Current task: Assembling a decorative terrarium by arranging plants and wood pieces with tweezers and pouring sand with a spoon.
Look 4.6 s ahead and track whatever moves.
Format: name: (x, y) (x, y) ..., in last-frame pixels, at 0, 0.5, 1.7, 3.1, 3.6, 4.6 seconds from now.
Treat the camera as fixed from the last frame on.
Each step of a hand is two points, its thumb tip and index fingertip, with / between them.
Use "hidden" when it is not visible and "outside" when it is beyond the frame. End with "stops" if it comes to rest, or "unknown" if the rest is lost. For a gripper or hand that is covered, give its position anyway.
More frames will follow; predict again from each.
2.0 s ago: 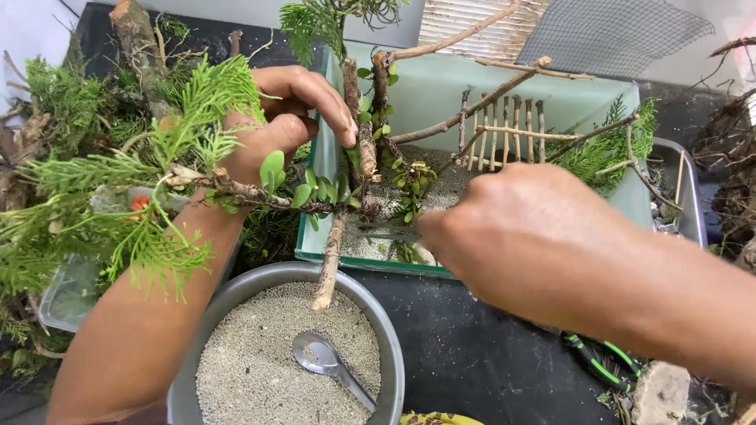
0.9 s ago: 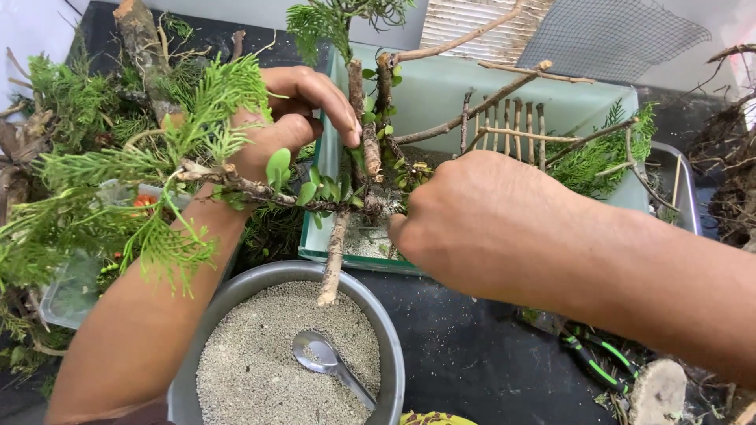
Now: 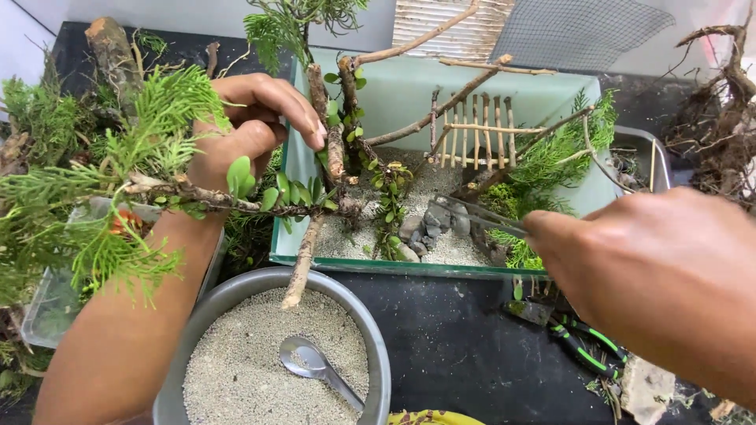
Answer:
long metal tweezers: (502, 223) (478, 212) hidden hidden hidden hidden
right hand: (554, 244)/(580, 265) (535, 221)/(534, 246) (534, 212)/(539, 227) (515, 196)/(508, 179) (505, 205)/(474, 169) (502, 203)/(522, 211)

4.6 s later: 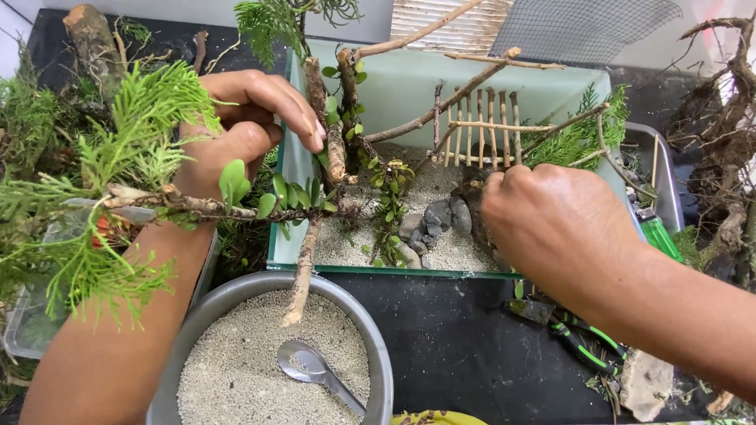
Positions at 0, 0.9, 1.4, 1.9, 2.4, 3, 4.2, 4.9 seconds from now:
long metal tweezers: hidden hidden hidden (530, 200) (605, 246) (584, 246) (39, 415) (403, 423)
left hand: (281, 122)/(307, 128) (273, 120)/(307, 126) (263, 121)/(306, 124) (270, 130)/(317, 146) (281, 130)/(307, 130) (271, 111)/(296, 123) (221, 407)/(276, 396) outside
right hand: (509, 205)/(529, 213) (524, 194)/(531, 192) (516, 198)/(499, 161) (553, 229)/(538, 190) (712, 316)/(696, 274) (652, 322)/(656, 285) (317, 403)/(300, 368) (353, 346)/(333, 333)

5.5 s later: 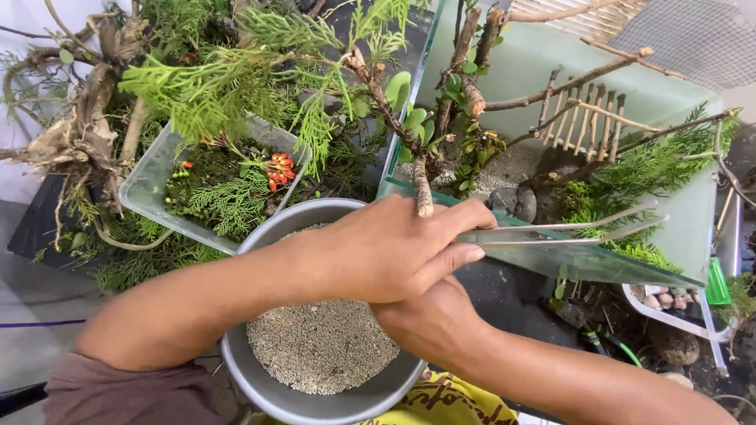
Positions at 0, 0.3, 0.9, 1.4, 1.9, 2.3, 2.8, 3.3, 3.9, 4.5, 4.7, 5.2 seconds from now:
long metal tweezers: (520, 236) (507, 244) (502, 245) (528, 284) (391, 211) (374, 231) (368, 245) (371, 246) (371, 246) (375, 244) (381, 244) (385, 242)
metal spoon: hidden hidden (337, 316) (430, 311) (561, 265) (716, 153) outside (721, 86) (693, 106) (670, 118) (672, 115) (672, 110)
left hand: (470, 257)/(487, 226) (467, 260)/(482, 232) (463, 261)/(478, 234) (465, 302)/(489, 268) (358, 238)/(379, 203) (346, 252)/(368, 219) (350, 260)/(366, 233) (354, 259)/(364, 239) (359, 257)/(366, 241) (360, 256)/(374, 234) (366, 256)/(383, 233) (371, 254)/(387, 234)
right hand: (411, 285)/(394, 278) (377, 285)/(365, 272) (395, 287)/(390, 279) (471, 299)/(464, 308) (637, 276)/(605, 290) outside outside outside outside/(737, 130) (734, 97)/(713, 120) (742, 94)/(713, 120) (748, 82)/(717, 111)

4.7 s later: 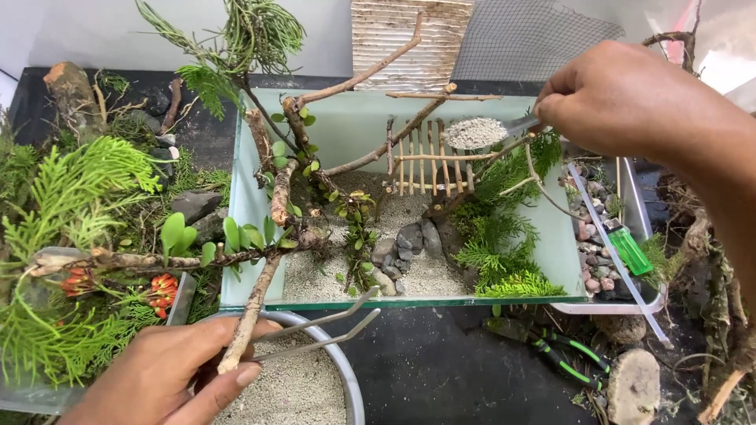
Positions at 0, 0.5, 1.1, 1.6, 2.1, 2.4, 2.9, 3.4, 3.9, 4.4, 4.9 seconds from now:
long metal tweezers: (274, 345) (278, 342) (281, 344) (292, 345) (301, 323) (309, 328) stops
metal spoon: (503, 130) (501, 126) (497, 125) (501, 112) (405, 388) (289, 379) (281, 408) (295, 409) (304, 417) (475, 201) (520, 99)
left hand: (254, 369)/(278, 329) (259, 367)/(282, 328) (262, 366)/(286, 329) (268, 366)/(293, 332) (283, 346)/(299, 308) (283, 348)/(306, 315) (274, 344)/(304, 309) (271, 333)/(305, 304) (273, 334)/(304, 306) (286, 340)/(306, 310) (283, 339)/(307, 307)
right hand: (546, 101)/(541, 124) (545, 90)/(541, 115) (536, 87)/(555, 115) (537, 75)/(582, 129) (440, 391)/(409, 390) (323, 392)/(312, 389) (308, 384)/(321, 394) (319, 383)/(324, 393) (332, 385)/(334, 392) (547, 181)/(531, 202) (573, 72)/(571, 101)

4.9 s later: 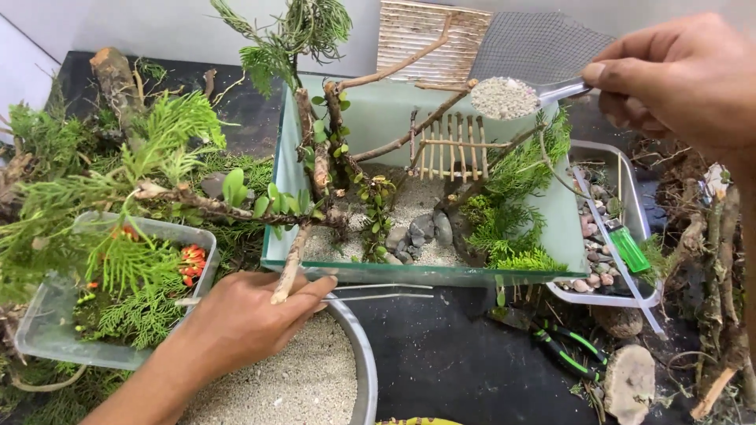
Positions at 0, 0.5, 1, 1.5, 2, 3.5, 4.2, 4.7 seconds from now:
metal spoon: (537, 94) (520, 116) (515, 116) (512, 111) (562, 95) (319, 368) (324, 366) (434, 234)
right hand: (586, 72)/(583, 97) (560, 96)/(561, 127) (561, 93)/(571, 138) (559, 77)/(581, 102) (601, 62)/(612, 98) (336, 343)/(339, 353) (339, 342)/(342, 348) (486, 213)/(489, 254)

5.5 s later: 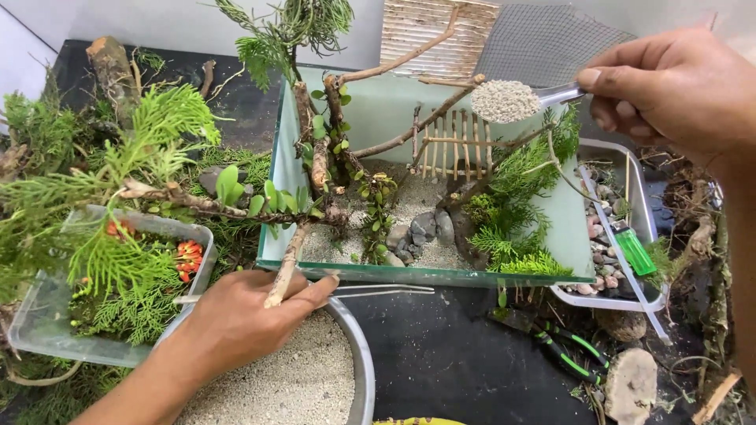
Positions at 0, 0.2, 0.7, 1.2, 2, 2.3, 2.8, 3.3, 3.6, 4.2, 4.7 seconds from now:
long metal tweezers: (330, 293) (330, 293) (332, 294) (332, 294) (333, 295) (332, 292) (336, 291) (345, 320) (379, 365) (377, 393) hidden
metal spoon: (539, 97) (530, 104) (521, 119) (517, 114) (506, 102) (534, 80) (303, 386) hidden hidden hidden hidden
left hand: (290, 306)/(332, 279) (291, 306)/(332, 279) (295, 311)/(333, 279) (292, 308)/(332, 277) (291, 307)/(334, 276) (290, 300)/(335, 277) (300, 293)/(334, 274) (308, 321)/(341, 305) (331, 382)/(366, 347) outside (571, 343)/(512, 340)
right hand: (582, 77)/(579, 97) (572, 82)/(568, 110) (556, 100)/(564, 140) (553, 86)/(571, 145) (530, 74)/(561, 117) (592, 79)/(589, 98) (315, 416)/(326, 399) outside/(330, 408) (412, 382)/(403, 340) (483, 285)/(471, 252) (520, 310)/(533, 299)

